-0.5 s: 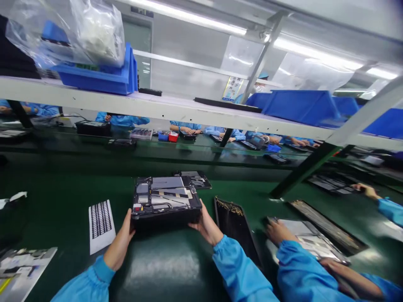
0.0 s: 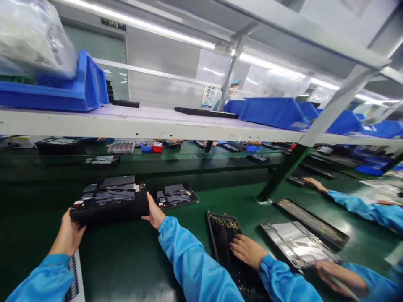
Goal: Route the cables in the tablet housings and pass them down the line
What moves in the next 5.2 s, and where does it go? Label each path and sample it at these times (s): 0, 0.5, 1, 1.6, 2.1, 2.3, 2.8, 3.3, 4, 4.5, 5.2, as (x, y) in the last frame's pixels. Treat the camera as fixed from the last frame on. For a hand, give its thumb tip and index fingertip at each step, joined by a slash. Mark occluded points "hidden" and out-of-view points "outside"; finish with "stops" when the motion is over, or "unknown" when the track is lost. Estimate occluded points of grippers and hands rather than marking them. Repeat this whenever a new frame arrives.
black tablet housing with cables: (110, 194) (100, 189) stops
stack of black tablet housings: (110, 212) (103, 208) stops
black tablet housing with cables: (176, 196) (171, 197) (166, 215) (154, 298) (157, 284) (157, 284) (157, 284) (163, 278) stops
left hand: (73, 203)/(89, 202) (152, 215)/(153, 211) (149, 239)/(142, 226) outside/(72, 295) outside/(60, 286) outside/(62, 283) outside outside outside outside outside
right hand: (225, 217)/(214, 216) (186, 187)/(189, 185) (187, 208)/(186, 209) outside/(142, 297) outside outside outside outside outside outside outside

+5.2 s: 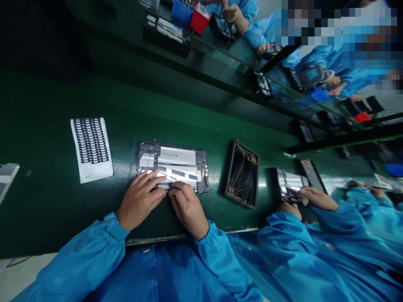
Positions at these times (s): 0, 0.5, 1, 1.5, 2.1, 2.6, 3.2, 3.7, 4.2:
black tablet housing with cables: (173, 168) (173, 170) (169, 177) (171, 171) stops
left hand: (162, 193)/(165, 196) (147, 194)/(152, 191) (92, 174)/(91, 154) (94, 175)/(91, 151) (119, 180)/(119, 168) (189, 189)/(193, 187) (190, 191)/(192, 190) stops
right hand: (173, 196)/(166, 193) (164, 206)/(158, 193) (145, 200)/(134, 189) (94, 166)/(98, 166) (190, 208)/(188, 208) (197, 194)/(193, 193) (195, 193)/(192, 191) (200, 194)/(197, 190) (200, 195)/(194, 191)

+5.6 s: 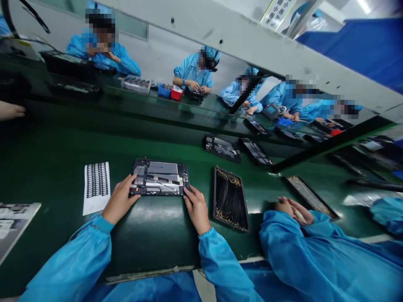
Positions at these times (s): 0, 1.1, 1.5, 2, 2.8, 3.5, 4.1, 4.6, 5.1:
black tablet housing with cables: (222, 148) (222, 148) (222, 148) (222, 148) (222, 148) (187, 128) (152, 229) (119, 225) (119, 225)
left hand: (138, 194)/(136, 176) (85, 212)/(89, 219) (89, 218)/(103, 219) (87, 218)/(102, 217) (176, 131)/(173, 133) (164, 132)/(161, 129) (123, 237)/(128, 222) (101, 208)/(103, 187) (104, 205)/(105, 185)
right hand: (187, 197)/(183, 189) (182, 199)/(182, 194) (171, 207)/(169, 205) (168, 208)/(166, 209) (214, 138)/(217, 137) (202, 136)/(202, 137) (189, 217)/(191, 208) (111, 203)/(110, 205) (116, 185)/(115, 189)

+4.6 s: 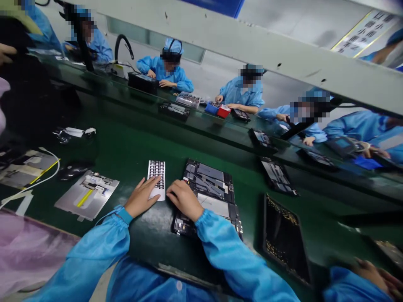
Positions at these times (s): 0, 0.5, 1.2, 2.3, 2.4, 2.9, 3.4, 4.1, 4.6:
left hand: (158, 194)/(162, 178) (160, 193)/(162, 177) (201, 233)/(202, 227) (201, 233)/(203, 237) (201, 233)/(203, 236) (200, 233)/(204, 236) (201, 233)/(203, 236) (161, 193)/(164, 178) (161, 193)/(162, 176)
right hand: (169, 193)/(168, 195) (179, 179)/(177, 182) (209, 239)/(204, 235) (212, 240)/(208, 236) (211, 239)/(207, 235) (212, 239)/(206, 235) (212, 239)/(206, 234) (175, 201)/(172, 199) (163, 182)/(162, 185)

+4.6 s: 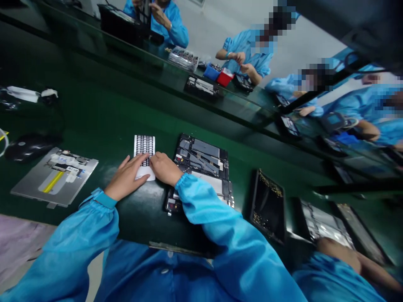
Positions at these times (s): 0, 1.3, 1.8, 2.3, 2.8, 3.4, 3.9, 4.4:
left hand: (148, 174)/(149, 155) (219, 216)/(221, 218) (220, 216)/(220, 220) (220, 216)/(220, 220) (221, 217)/(220, 221) (219, 219)/(221, 221) (218, 219)/(225, 214) (178, 208)/(179, 186)
right hand: (150, 162)/(150, 165) (228, 220)/(223, 220) (232, 224)/(228, 220) (231, 223)/(227, 221) (231, 226)/(226, 219) (228, 232)/(230, 219) (222, 231)/(223, 216) (228, 226)/(230, 213)

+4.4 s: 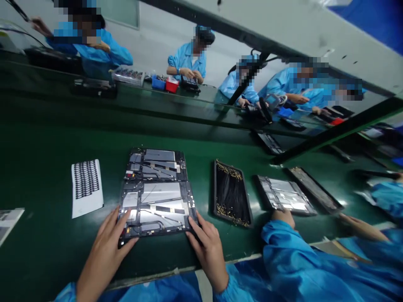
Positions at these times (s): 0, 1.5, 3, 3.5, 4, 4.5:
black tablet housing with cables: (157, 208) (153, 168) (153, 168) (155, 164) stops
left hand: (133, 236)/(129, 211) (88, 205)/(93, 188) (83, 216)/(90, 208) (130, 170)/(125, 159) (132, 173)/(125, 159) (134, 175)/(125, 161)
right hand: (192, 236)/(189, 221) (160, 206)/(158, 202) (137, 216)/(132, 214) (184, 177)/(186, 168) (183, 181)/(184, 175) (183, 181)/(181, 180)

